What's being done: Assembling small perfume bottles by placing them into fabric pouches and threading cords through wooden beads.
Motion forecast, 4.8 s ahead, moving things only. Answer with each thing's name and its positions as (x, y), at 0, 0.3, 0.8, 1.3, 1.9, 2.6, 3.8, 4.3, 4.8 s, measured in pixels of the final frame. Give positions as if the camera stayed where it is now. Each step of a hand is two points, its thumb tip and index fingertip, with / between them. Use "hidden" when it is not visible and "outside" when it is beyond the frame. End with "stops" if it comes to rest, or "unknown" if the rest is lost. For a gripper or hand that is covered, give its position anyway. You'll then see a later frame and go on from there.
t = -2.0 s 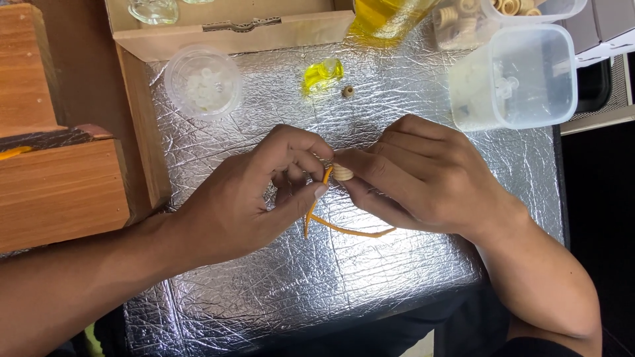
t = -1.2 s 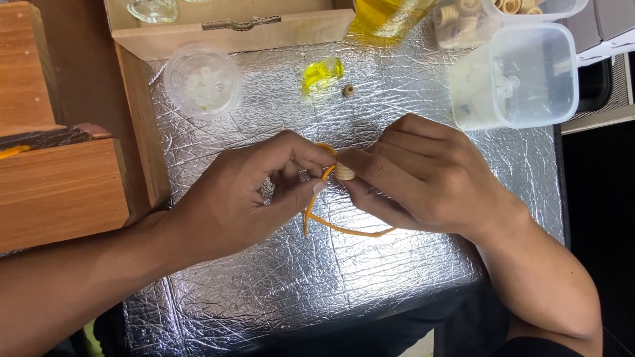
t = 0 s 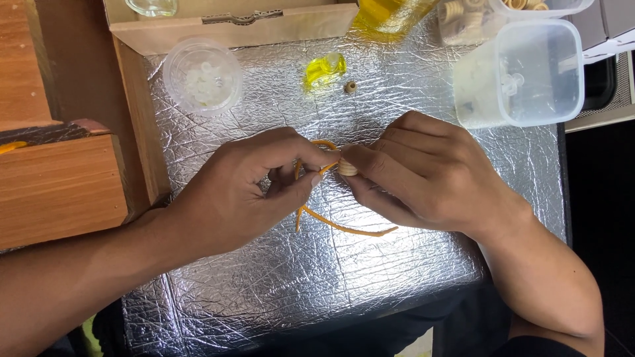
orange cord: (325, 169) (324, 170) (322, 172) (322, 174) (322, 175) (321, 175) (321, 176) (317, 180) (322, 173)
left hand: (318, 183)/(334, 175) (316, 185)/(333, 175) (313, 190)/(332, 179) (311, 197)/(332, 175) (313, 203)/(330, 177) (309, 203)/(343, 168) (317, 191)/(335, 180) (307, 200)/(329, 182) (313, 178)/(339, 160)

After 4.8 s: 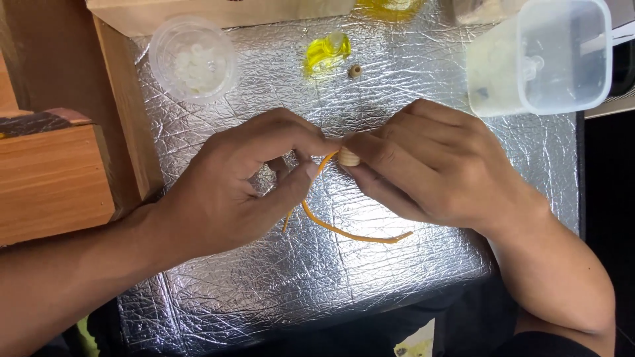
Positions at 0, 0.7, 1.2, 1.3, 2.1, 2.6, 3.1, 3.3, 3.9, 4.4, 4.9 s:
ribbed wooden bottle cap: (348, 158) (351, 144) (359, 136) (359, 136) (353, 148) (358, 146) (359, 147) (360, 146) (356, 153) (355, 149) (358, 144)
orange cord: (321, 166) (324, 155) (324, 161) (326, 163) (326, 161) (325, 164) (329, 163) (332, 161) (330, 162) (330, 159) (331, 151)
left hand: (312, 170)/(340, 151) (317, 171)/(337, 141) (313, 185)/(343, 136) (316, 185)/(343, 134) (317, 185)/(334, 165) (313, 184)/(345, 147) (315, 189)/(344, 146) (319, 187)/(347, 144) (321, 187)/(341, 158) (311, 184)/(341, 151) (311, 181)/(341, 140)
right hand: (347, 156)/(353, 149) (349, 148)/(352, 136) (357, 140)/(361, 125) (357, 140)/(361, 129) (353, 148)/(359, 138) (355, 146)/(365, 138) (357, 145)/(367, 135) (359, 144)/(367, 134) (350, 152)/(356, 142) (350, 152)/(360, 138) (353, 147)/(359, 129)

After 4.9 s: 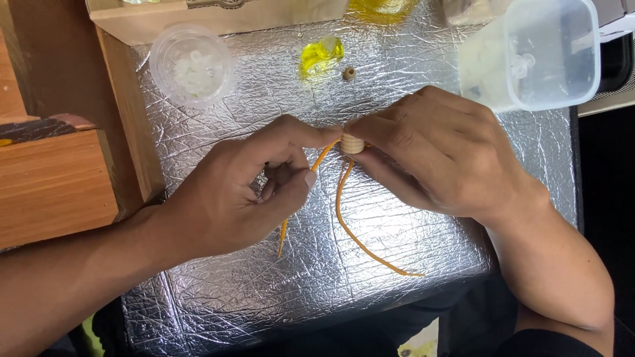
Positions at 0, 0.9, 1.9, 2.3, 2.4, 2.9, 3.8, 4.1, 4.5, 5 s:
ribbed wooden bottle cap: (352, 144) (351, 150) (341, 167) (333, 175) (333, 176) (330, 177) (329, 195) (341, 178) (353, 156) (364, 137)
orange cord: (326, 152) (329, 152) (323, 165) (319, 173) (316, 174) (313, 176) (312, 195) (321, 181) (334, 178) (340, 161)
left hand: (308, 182)/(336, 141) (311, 176)/(335, 156) (314, 182)/(346, 119) (316, 185)/(356, 132) (318, 190)/(355, 133) (329, 223)/(355, 136) (322, 216)/(357, 150) (322, 199)/(334, 199) (329, 219)/(347, 206) (331, 223)/(324, 242)
right hand: (347, 147)/(352, 129) (347, 148)/(352, 141) (341, 167)/(340, 155) (336, 172)/(333, 164) (332, 172)/(333, 163) (334, 172)/(329, 164) (328, 185)/(326, 174) (337, 177)/(340, 163) (354, 166)/(352, 139) (357, 138)/(367, 122)

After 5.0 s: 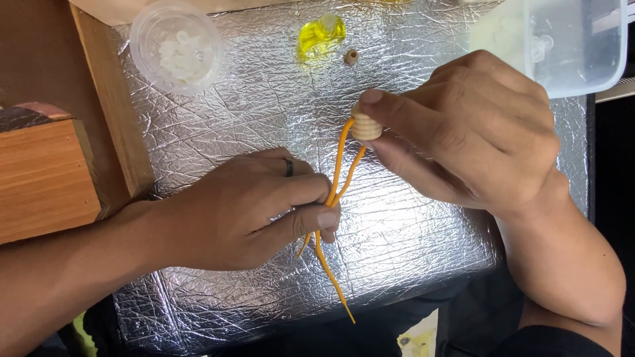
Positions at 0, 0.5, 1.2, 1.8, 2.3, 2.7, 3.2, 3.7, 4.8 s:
ribbed wooden bottle cap: (366, 125) (373, 107) (373, 107) (383, 102) (370, 110) (379, 106) (430, 70) (491, 25) (367, 139)
orange cord: (340, 152) (344, 143) (342, 142) (348, 138) (338, 142) (348, 138) (368, 115) (412, 95) (327, 149)
left hand: (330, 218)/(322, 237) (331, 239)/(314, 232) (330, 250)/(307, 238) (329, 251)/(307, 238) (328, 250)/(309, 239) (329, 247)/(310, 238) (330, 238)/(323, 233) (329, 236)/(317, 253) (325, 198)/(335, 159)
right hand: (358, 127)/(370, 108) (367, 115)/(379, 88) (362, 111)/(377, 87) (376, 103)/(390, 77) (363, 116)/(376, 90) (373, 115)/(387, 81) (412, 77)/(457, 47) (471, 39)/(504, 16) (366, 150)/(375, 125)

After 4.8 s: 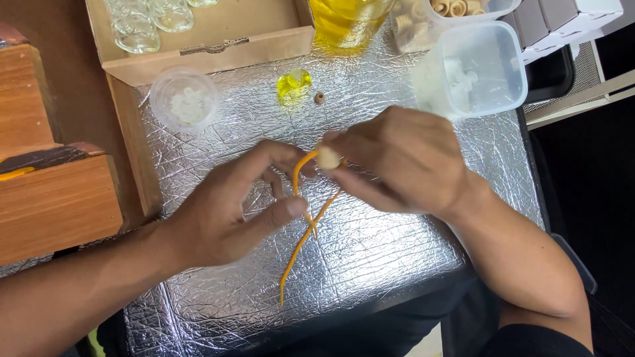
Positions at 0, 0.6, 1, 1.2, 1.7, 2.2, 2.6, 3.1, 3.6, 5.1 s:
ribbed wooden bottle cap: (328, 158) (310, 173) (313, 166) (315, 163) (314, 163) (306, 185) (295, 204) (324, 148) (336, 123) (412, 55)
orange cord: (300, 167) (287, 194) (298, 165) (298, 162) (296, 162) (290, 184) (274, 211) (295, 161) (303, 150) (354, 128)
left hand: (301, 205)/(310, 177) (293, 183)/(294, 160) (291, 180)/(294, 159) (289, 178)/(295, 156) (288, 176)/(300, 160) (284, 184)/(327, 167) (281, 174)/(322, 156) (287, 180)/(317, 196) (295, 198)/(292, 235) (306, 229)/(327, 240)
right hand: (328, 166)/(333, 147) (313, 177)/(310, 163) (314, 167)/(313, 152) (315, 165)/(314, 150) (316, 166)/(314, 151) (305, 177)/(305, 174) (294, 186)/(292, 187) (319, 157)/(328, 135) (329, 128)/(346, 109) (405, 56)/(431, 55)

